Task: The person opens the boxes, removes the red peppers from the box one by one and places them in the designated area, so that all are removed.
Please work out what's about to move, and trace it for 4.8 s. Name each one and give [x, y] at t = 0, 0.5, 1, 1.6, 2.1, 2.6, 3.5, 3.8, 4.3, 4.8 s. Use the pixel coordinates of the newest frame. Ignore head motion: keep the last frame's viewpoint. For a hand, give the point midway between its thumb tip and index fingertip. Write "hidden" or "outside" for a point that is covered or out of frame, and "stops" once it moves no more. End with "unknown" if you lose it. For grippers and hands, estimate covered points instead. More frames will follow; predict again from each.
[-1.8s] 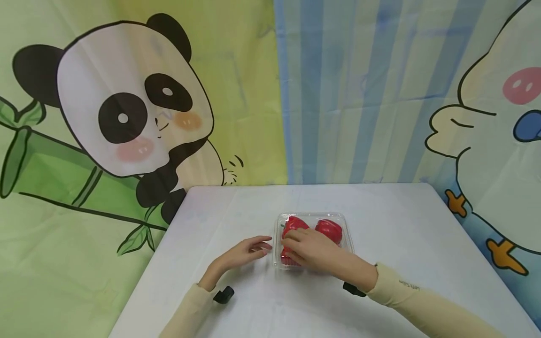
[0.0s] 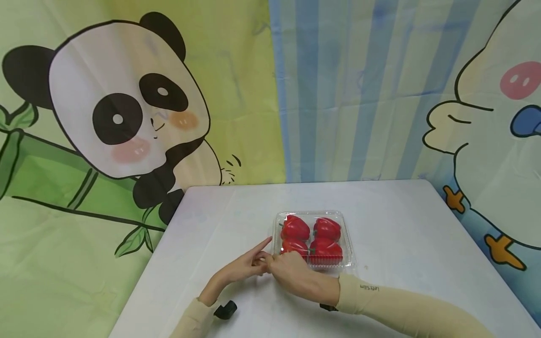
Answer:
left hand: [267, 254] [267, 254] [269, 253] [269, 253] [269, 253] [270, 256] [269, 252] [270, 252] [272, 241] [276, 233]
right hand: [266, 267] [265, 267] [266, 268] [267, 270] [267, 268] [269, 268] [268, 270] [273, 267] [296, 263] [337, 241]

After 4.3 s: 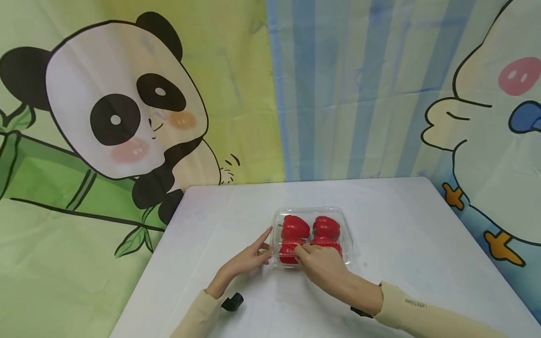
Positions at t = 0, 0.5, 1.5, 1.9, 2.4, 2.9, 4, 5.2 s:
left hand: [271, 240] [275, 232] [276, 226] [276, 226] [277, 225] [277, 224] stops
right hand: [296, 262] [336, 239] [346, 190] [342, 183] [337, 197] [337, 199] [334, 208] [335, 209]

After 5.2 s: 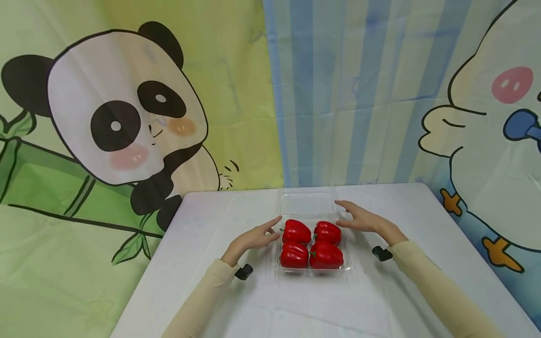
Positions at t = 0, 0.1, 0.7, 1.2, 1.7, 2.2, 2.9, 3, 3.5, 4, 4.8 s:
right hand: [334, 214] [334, 214] [327, 220] [324, 228] [324, 237] [324, 241] [324, 241] [324, 242] [325, 240] [324, 239] [324, 234]

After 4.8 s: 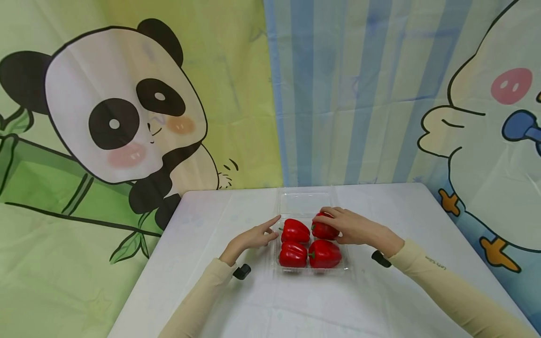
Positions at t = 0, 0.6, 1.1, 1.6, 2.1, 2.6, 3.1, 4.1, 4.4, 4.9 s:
red bell pepper: [325, 226] [325, 225] [325, 223] [327, 222] [328, 220] [330, 217] [333, 216] [342, 214] [345, 212] [350, 210]
right hand: [323, 234] [323, 233] [323, 229] [324, 228] [326, 227] [327, 226] [330, 224] [341, 219] [344, 217] [348, 214]

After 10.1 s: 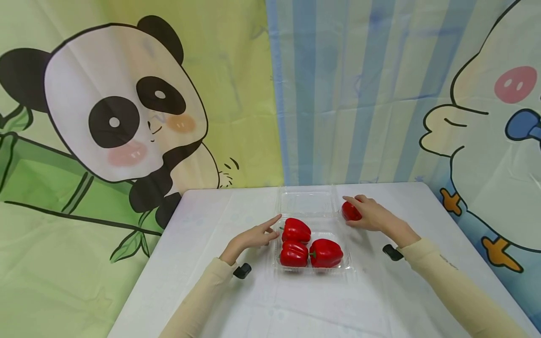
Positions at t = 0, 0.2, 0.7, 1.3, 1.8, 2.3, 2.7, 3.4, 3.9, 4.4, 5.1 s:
right hand: [344, 213] [338, 214] [322, 221] [302, 230] [294, 235] [292, 238] [291, 239] [290, 238] [291, 237] [293, 235] [294, 233]

